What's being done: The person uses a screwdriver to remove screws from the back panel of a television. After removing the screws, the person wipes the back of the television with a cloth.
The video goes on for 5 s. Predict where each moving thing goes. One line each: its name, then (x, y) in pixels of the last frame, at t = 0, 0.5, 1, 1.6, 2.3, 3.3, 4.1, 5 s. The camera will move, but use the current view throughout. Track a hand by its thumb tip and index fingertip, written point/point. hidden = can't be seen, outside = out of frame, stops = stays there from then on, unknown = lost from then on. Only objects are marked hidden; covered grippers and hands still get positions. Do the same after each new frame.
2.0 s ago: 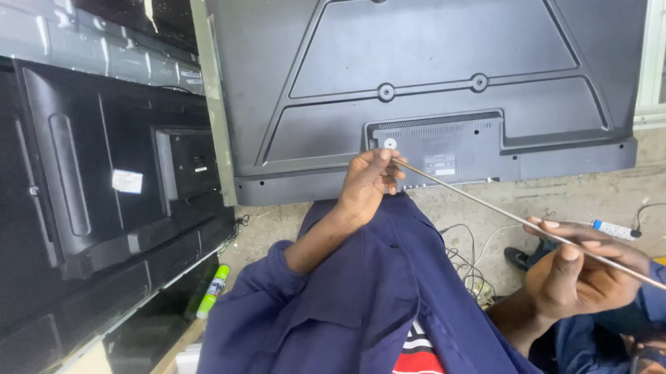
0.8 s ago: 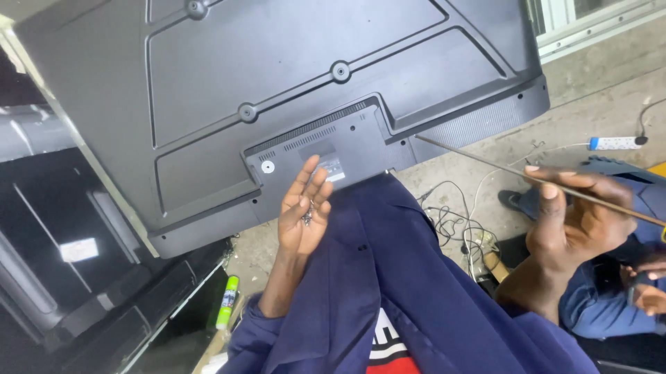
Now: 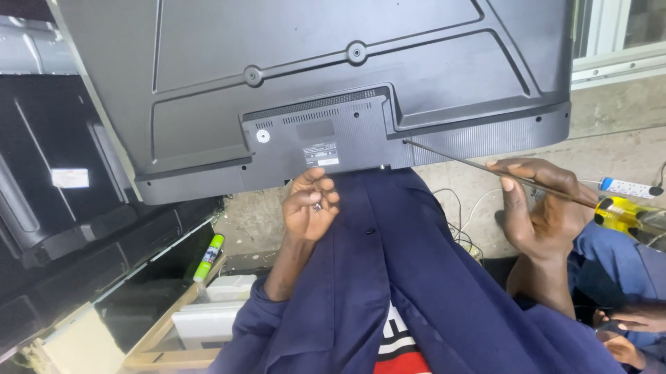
long screwdriver with yellow and black handle: (583, 203) (569, 205) (540, 201) (500, 223) (457, 237) (456, 197) (454, 242) (447, 246)
left hand: (321, 198)/(321, 171) (295, 182)/(297, 183) (285, 173)/(291, 190) (286, 174)/(292, 196) (373, 165)/(378, 172) (414, 158)/(421, 155) (372, 124)/(378, 142) (377, 121)/(380, 141)
right hand: (508, 172)/(517, 171) (493, 171)/(504, 168) (464, 168)/(469, 161) (436, 169)/(439, 179) (413, 181)/(430, 191) (418, 171)/(437, 178) (497, 280)/(445, 265) (465, 291)/(456, 247)

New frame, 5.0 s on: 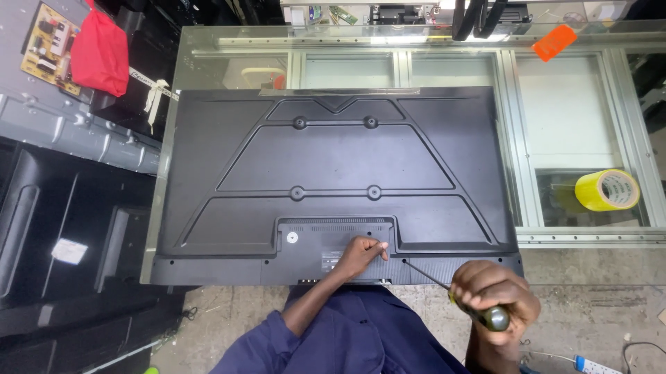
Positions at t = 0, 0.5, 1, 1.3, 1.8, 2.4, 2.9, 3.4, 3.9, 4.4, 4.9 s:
right hand: (482, 329)/(470, 304) (463, 325)/(484, 300) (471, 311)/(496, 303) (482, 335)/(470, 304) (479, 328)/(476, 291) (481, 307)/(483, 309) (478, 329)/(485, 309) (473, 326)/(466, 307) (498, 340)/(457, 303) (521, 334)/(458, 333) (512, 333)/(459, 316)

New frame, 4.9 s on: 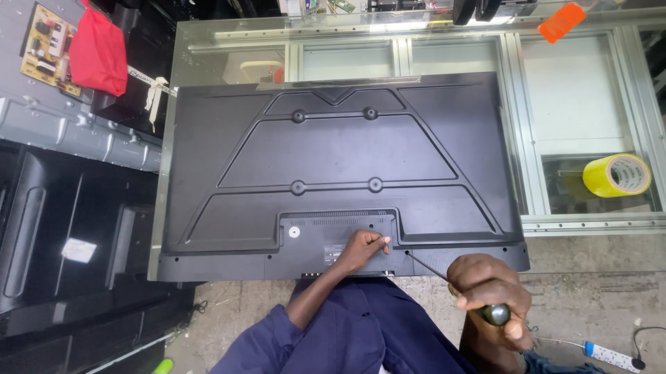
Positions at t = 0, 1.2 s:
long screwdriver with yellow and black handle: (468, 294) (471, 276)
right hand: (511, 324)/(457, 307) (436, 266)/(447, 260)

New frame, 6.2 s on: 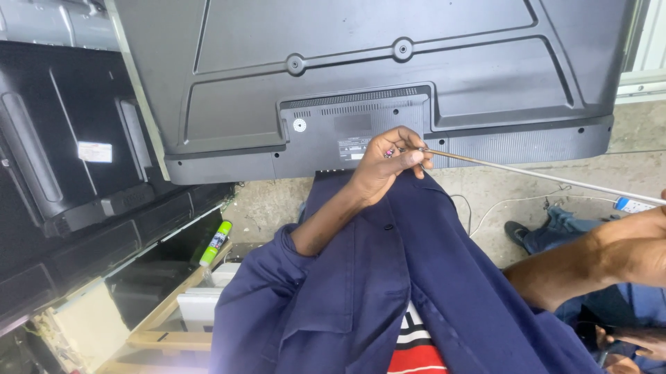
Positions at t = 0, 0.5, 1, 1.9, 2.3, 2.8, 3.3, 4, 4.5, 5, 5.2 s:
left hand: (421, 156)/(424, 148) (422, 156)/(424, 150) (417, 152)/(419, 147) (412, 134)/(394, 159) stops

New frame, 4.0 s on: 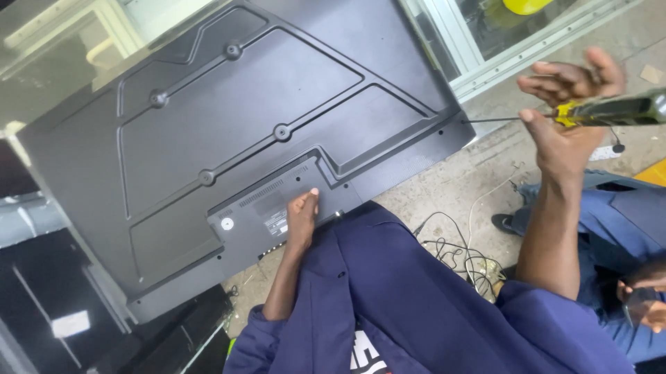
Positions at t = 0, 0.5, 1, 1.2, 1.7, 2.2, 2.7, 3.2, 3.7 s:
long screwdriver with yellow and black handle: (572, 113) (567, 127) (527, 128) (551, 119) (585, 120) (588, 117) (585, 105) (571, 105) (604, 107)
right hand: (519, 108)/(590, 52) (610, 151)/(556, 121) (571, 123)/(550, 128) (606, 136)/(581, 116) (621, 140)/(612, 88) (614, 123)/(648, 89) (658, 121)/(629, 65) (665, 122)/(607, 93) (660, 111)/(646, 82)

